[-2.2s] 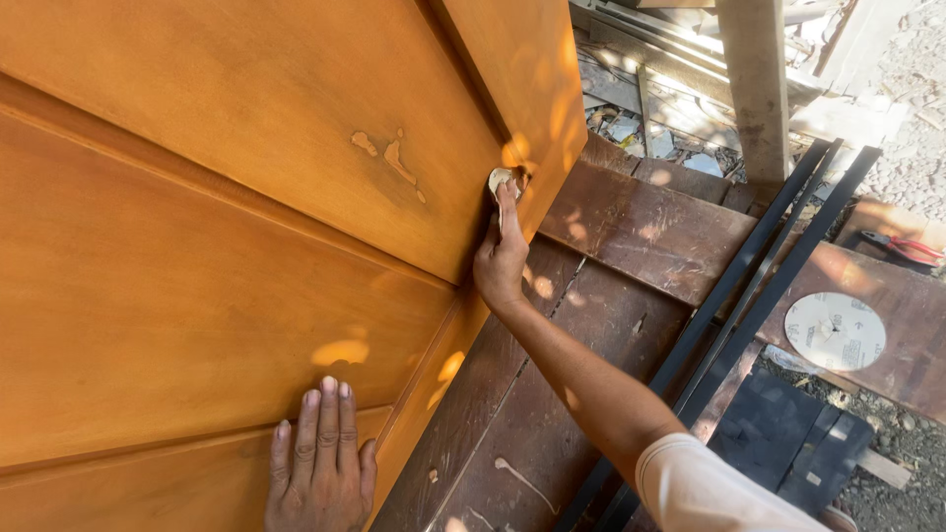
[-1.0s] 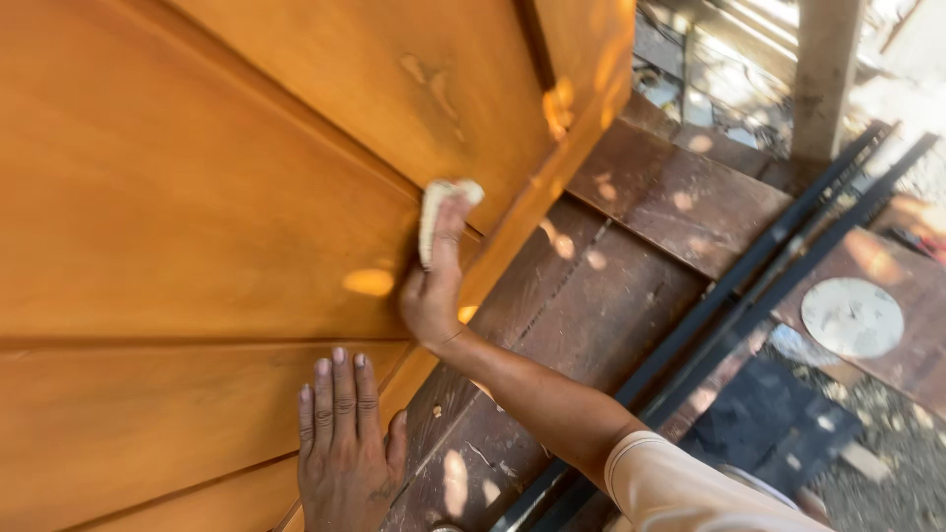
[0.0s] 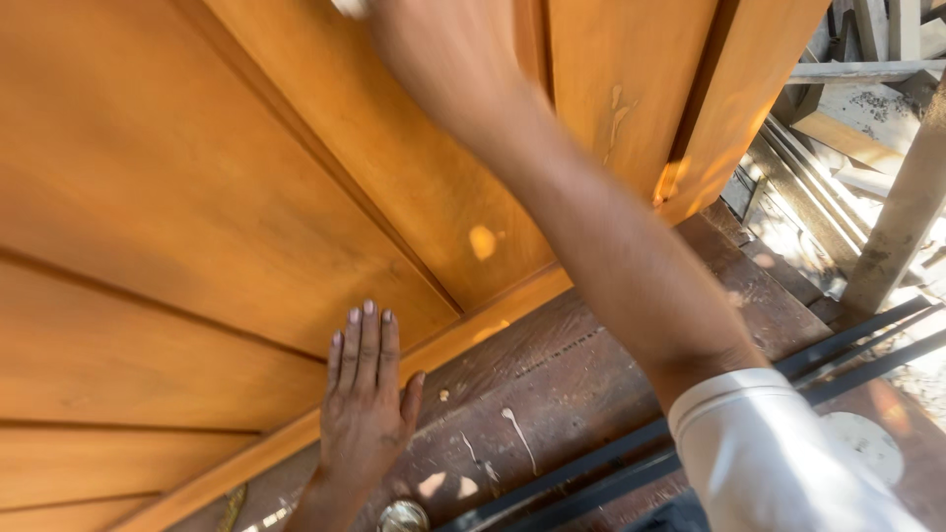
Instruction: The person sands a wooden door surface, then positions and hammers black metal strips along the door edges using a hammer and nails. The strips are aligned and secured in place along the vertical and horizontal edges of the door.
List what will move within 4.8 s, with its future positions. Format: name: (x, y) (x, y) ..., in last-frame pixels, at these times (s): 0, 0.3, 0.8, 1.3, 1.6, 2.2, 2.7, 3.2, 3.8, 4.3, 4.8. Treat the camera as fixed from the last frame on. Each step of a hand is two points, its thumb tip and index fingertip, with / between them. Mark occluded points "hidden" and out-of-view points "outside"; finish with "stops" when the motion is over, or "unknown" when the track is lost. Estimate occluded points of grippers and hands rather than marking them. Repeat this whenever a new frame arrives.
folded sandpaper piece: (349, 6) (515, 294) (582, 309) (526, 279) (499, 265) (444, 284) (560, 385) (579, 424) (637, 415) (720, 428) (715, 361)
left hand: (419, 376)/(384, 320) (452, 331)/(427, 268) unknown
right hand: (451, 61)/(409, 18) (534, 313)/(505, 282) (602, 332)/(585, 278) unknown

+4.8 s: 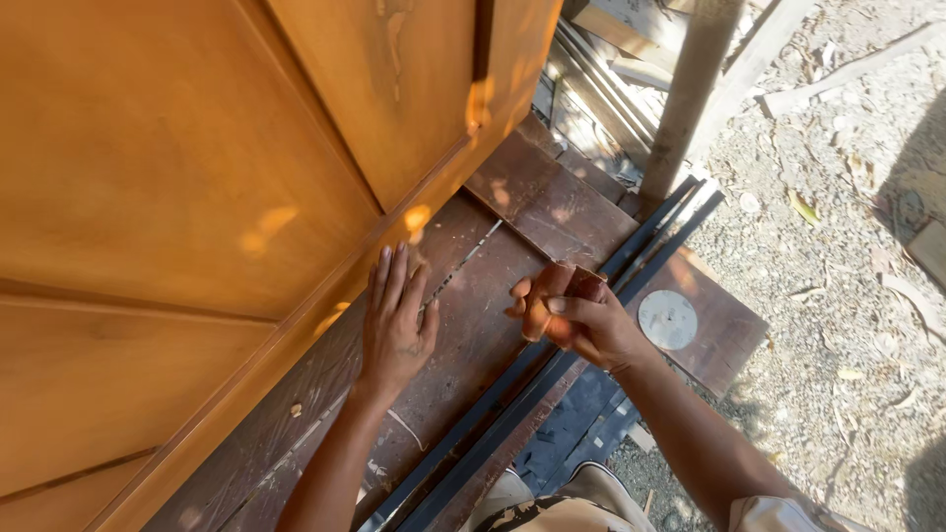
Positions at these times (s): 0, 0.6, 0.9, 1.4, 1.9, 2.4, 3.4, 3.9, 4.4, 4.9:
folded sandpaper piece: (559, 300) (452, 197) (502, 184) (712, 333) (727, 343) (725, 442) (502, 318) stops
left hand: (434, 301)/(424, 264) (374, 409)/(363, 382) (394, 407)/(384, 382) (476, 404)/(467, 402) (549, 525)/(542, 516) outside outside outside outside outside
right hand: (549, 302)/(529, 280) (450, 207)/(440, 194) (498, 191)/(497, 181) (721, 311)/(737, 308) (749, 335)/(758, 327) (738, 437)/(739, 420) (560, 353)/(561, 339) outside outside outside

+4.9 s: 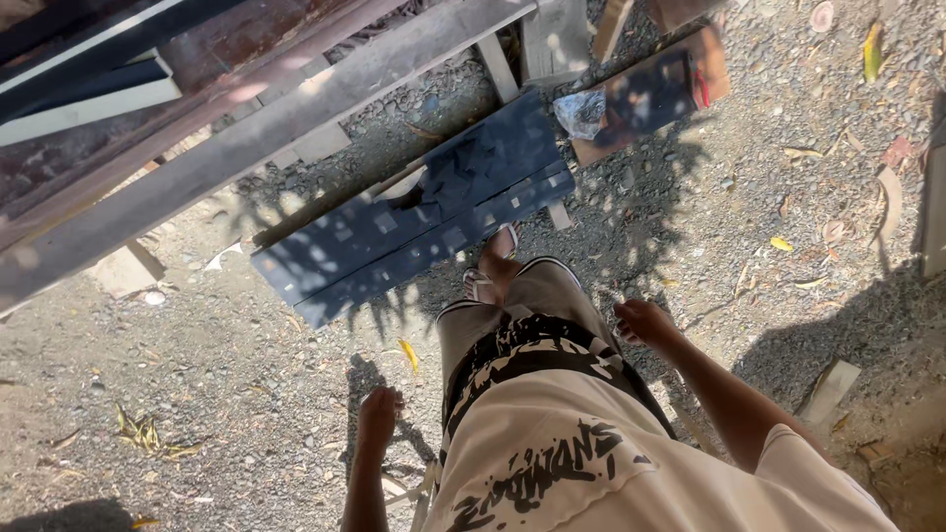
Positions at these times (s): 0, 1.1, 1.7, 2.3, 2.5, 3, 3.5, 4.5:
long black strip: (109, 19) (109, 19) (109, 19) (109, 19) (109, 19) (107, 86) (95, 78) outside
pair of long black strips: (96, 52) (96, 52) (96, 52) (96, 52) (72, 77) (68, 88) (49, 83) outside
left hand: (392, 384)/(401, 390) (379, 337)/(379, 333) (362, 287)/(362, 277) outside outside outside outside outside
right hand: (610, 302)/(609, 313) (568, 268)/(564, 276) (594, 276)/(588, 282) (403, 77)/(403, 54) outside outside outside outside

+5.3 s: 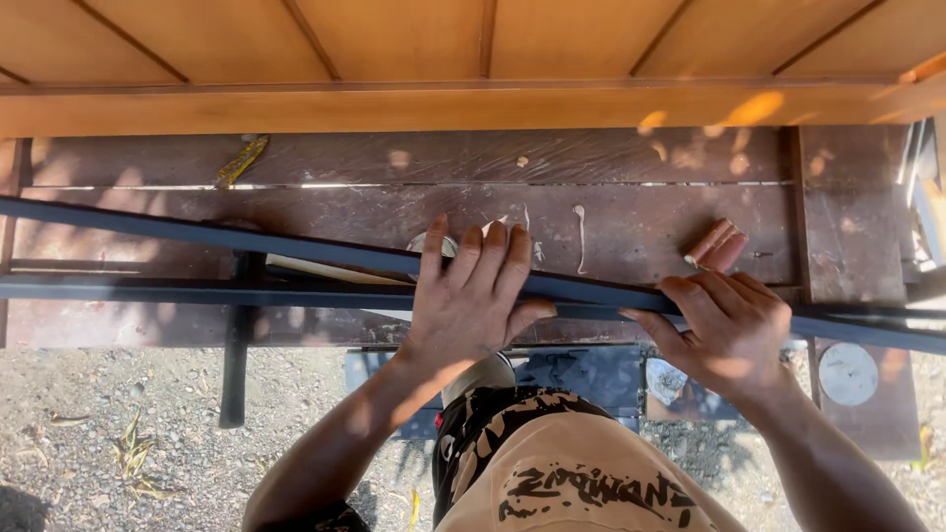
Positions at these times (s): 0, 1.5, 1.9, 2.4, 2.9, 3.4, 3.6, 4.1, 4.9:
long black strip: (473, 273) (429, 269) (454, 246) (416, 237) (417, 224) (427, 240) (564, 287) outside outside
pair of long black strips: (399, 299) (423, 299) (447, 294) (414, 298) (406, 284) (672, 298) stops
short black strip: (455, 314) (455, 314) (455, 314) (455, 314) (413, 313) (429, 317) (466, 252) (641, 98) (714, 59)
left hand: (544, 307)/(506, 232) (346, 263)/(346, 259) (415, 279)/(414, 280) (465, 336)/(467, 326) (452, 326)/(459, 323) (510, 327)/(508, 317) (521, 272)/(542, 240) (752, 131)/(810, 81) (850, 85)/(897, 60)
right hand: (632, 308)/(671, 291) (745, 319)/(739, 309) (736, 290)/(757, 278) (746, 316)/(727, 307) (748, 315)/(739, 308) (728, 332)/(756, 315) (668, 306)/(723, 288) (759, 323)/(783, 306) (846, 369)/(848, 358)

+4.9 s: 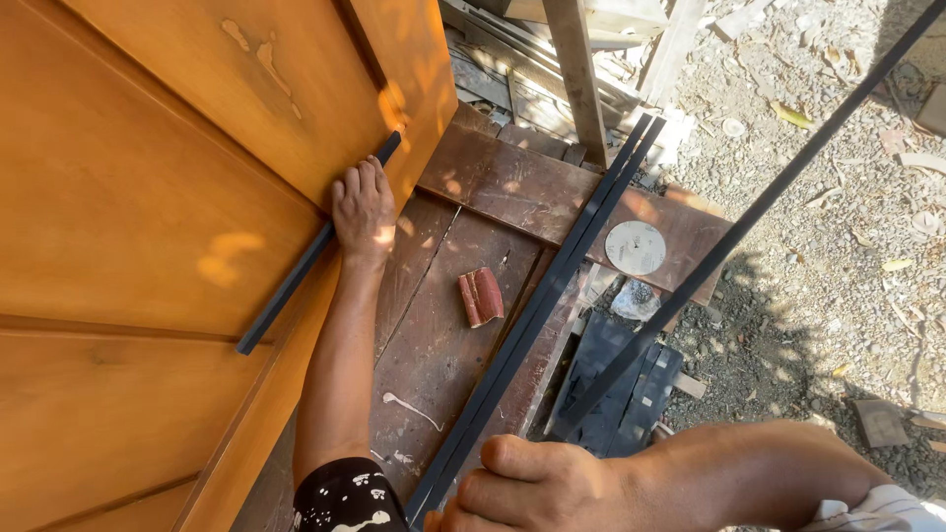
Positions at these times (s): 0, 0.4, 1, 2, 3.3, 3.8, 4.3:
long black strip: (680, 296) (624, 343) (605, 309) outside (214, 471) (192, 442) (177, 457)
short black strip: (321, 241) (345, 228) (348, 228) (339, 222) stops
left hand: (376, 182)/(368, 156) (381, 181)/(367, 152) (389, 167)/(374, 137) outside unknown
right hand: (465, 512)/(454, 507) (470, 479)/(464, 500) (463, 464)/(452, 460) (469, 340)/(457, 320) (246, 463)/(231, 420) (273, 346)/(238, 360) (265, 336)/(235, 348)

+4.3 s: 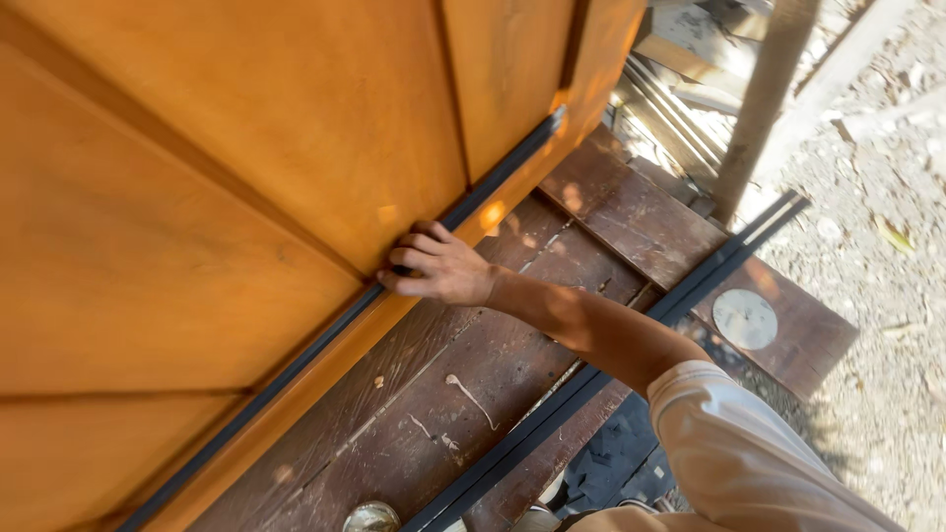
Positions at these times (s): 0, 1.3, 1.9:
long black strip: (303, 359) (102, 528) (132, 500)
right hand: (404, 276)/(381, 278) (431, 246)/(421, 249) (416, 253)/(399, 255)

